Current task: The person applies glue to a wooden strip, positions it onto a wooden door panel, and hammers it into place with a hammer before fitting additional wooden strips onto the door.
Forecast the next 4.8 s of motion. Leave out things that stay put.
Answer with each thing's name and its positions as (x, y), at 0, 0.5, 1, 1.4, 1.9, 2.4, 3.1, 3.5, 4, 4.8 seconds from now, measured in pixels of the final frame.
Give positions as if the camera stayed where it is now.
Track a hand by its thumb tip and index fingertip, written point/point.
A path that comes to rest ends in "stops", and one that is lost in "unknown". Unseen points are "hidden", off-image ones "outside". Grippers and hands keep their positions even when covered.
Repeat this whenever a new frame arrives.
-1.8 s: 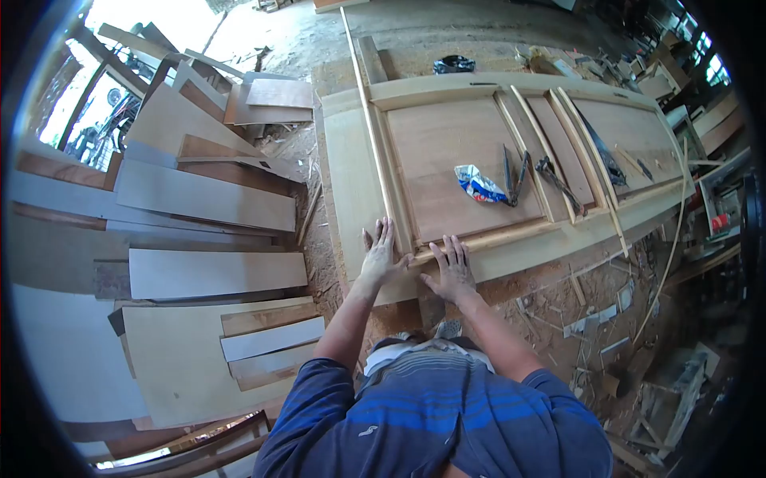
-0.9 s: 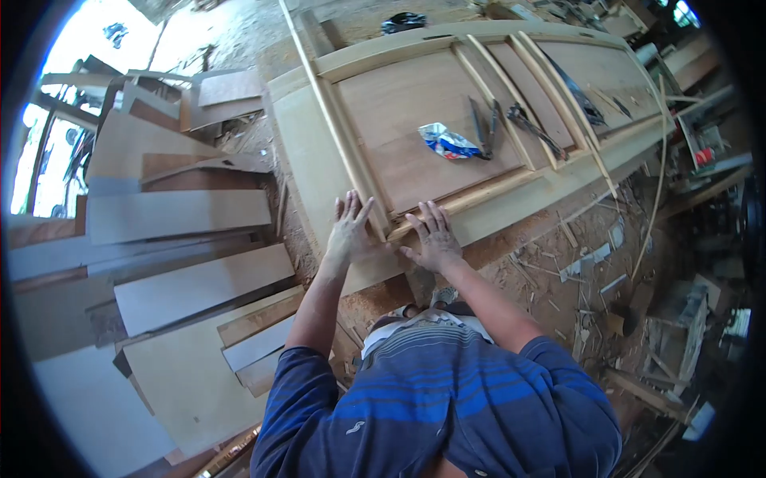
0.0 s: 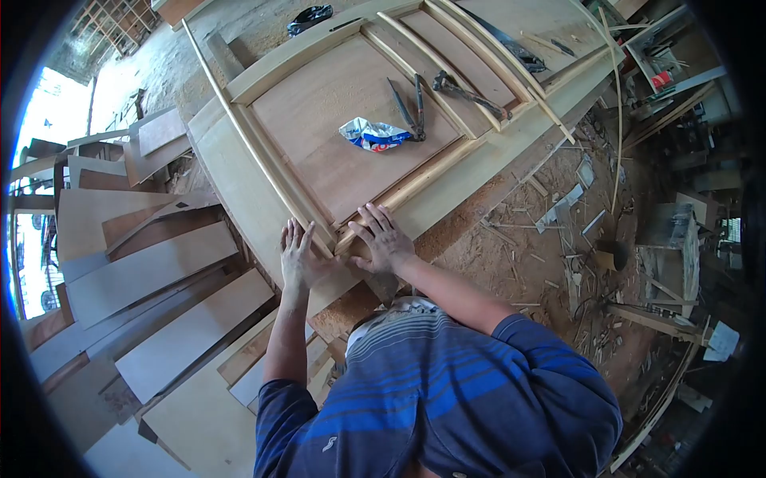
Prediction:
wooden molding strip: (248, 143) (246, 138) (244, 136) (251, 153) (241, 142) (249, 142) (284, 139) stops
long thin flexible wooden strip: (619, 102) (619, 102) (619, 102) (619, 102) (619, 102) (619, 102) (619, 102) (619, 102) (619, 102) (599, 72)
left hand: (333, 258)/(311, 222) (332, 259)/(314, 228) (332, 259)/(313, 227) (334, 262)/(311, 225) (336, 258)/(309, 227) (346, 275)/(333, 254) (518, 257)/(514, 248) (496, 276)/(490, 272) (583, 168)/(577, 162) (613, 178)/(606, 180)

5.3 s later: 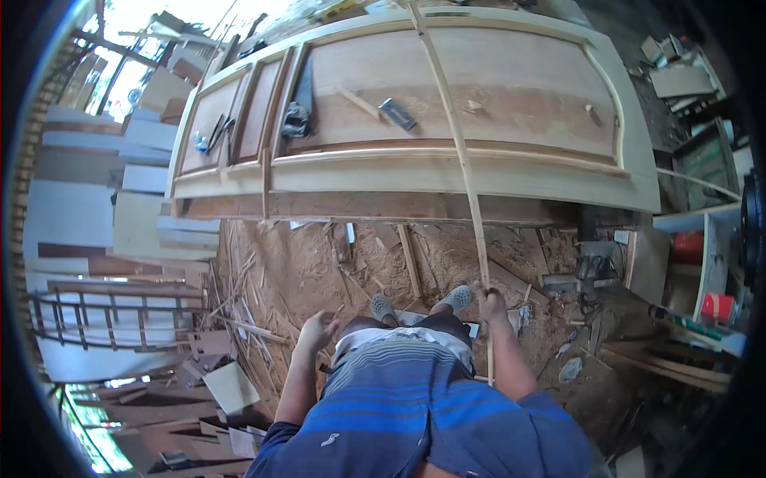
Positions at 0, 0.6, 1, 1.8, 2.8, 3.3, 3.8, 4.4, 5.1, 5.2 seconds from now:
long thin flexible wooden strip: (473, 197) (281, 265) (258, 311) (268, 305) (240, 308) (224, 296) (191, 258) (205, 155) (281, 129) (289, 128)
left hand: (338, 322)/(332, 316) (311, 294)/(322, 291) (200, 289)/(207, 282) (221, 305)/(226, 305) (211, 322)/(214, 322) (200, 312)/(204, 310) (155, 267)/(159, 261) (169, 229)/(171, 226) (171, 191)/(171, 189) (167, 194)/(169, 192)
right hand: (475, 285)/(483, 288) (323, 316)/(343, 311) (297, 342)/(314, 329) (255, 320)/(263, 312) (240, 303)/(239, 291) (211, 291)/(214, 278) (191, 248)/(202, 244) (184, 215)/(190, 223) (226, 199)/(233, 210) (231, 195)/(239, 204)

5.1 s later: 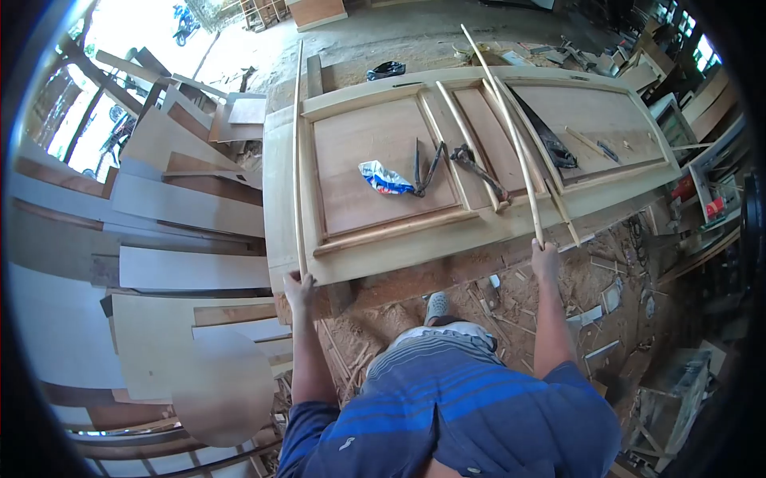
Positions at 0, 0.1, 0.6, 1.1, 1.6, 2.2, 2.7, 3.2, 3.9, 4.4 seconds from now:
wooden molding strip: (296, 161) (298, 163) (311, 156) (332, 155) (444, 160) (442, 250) (473, 208) (475, 181) (468, 181) (466, 180)
long thin flexible wooden strip: (523, 161) (522, 163) (528, 176) (546, 197) stops
claw hammer: (481, 172) (481, 172) (481, 172) (500, 153) (509, 161) stops
left hand: (310, 272)/(302, 269) (314, 277)/(308, 274) (338, 255)/(342, 271) (348, 279)/(347, 294) (370, 288)/(358, 293) (299, 210)/(282, 192) (369, 228)/(359, 211) stops
right hand: (534, 239)/(539, 251) (535, 233)/(541, 242) (523, 198)/(536, 186) (503, 174)/(511, 171) (500, 112)/(505, 81) (495, 269)/(502, 269) (483, 244)/(490, 233) (485, 203)/(488, 197) (478, 210)/(483, 202) (476, 212)/(482, 205)

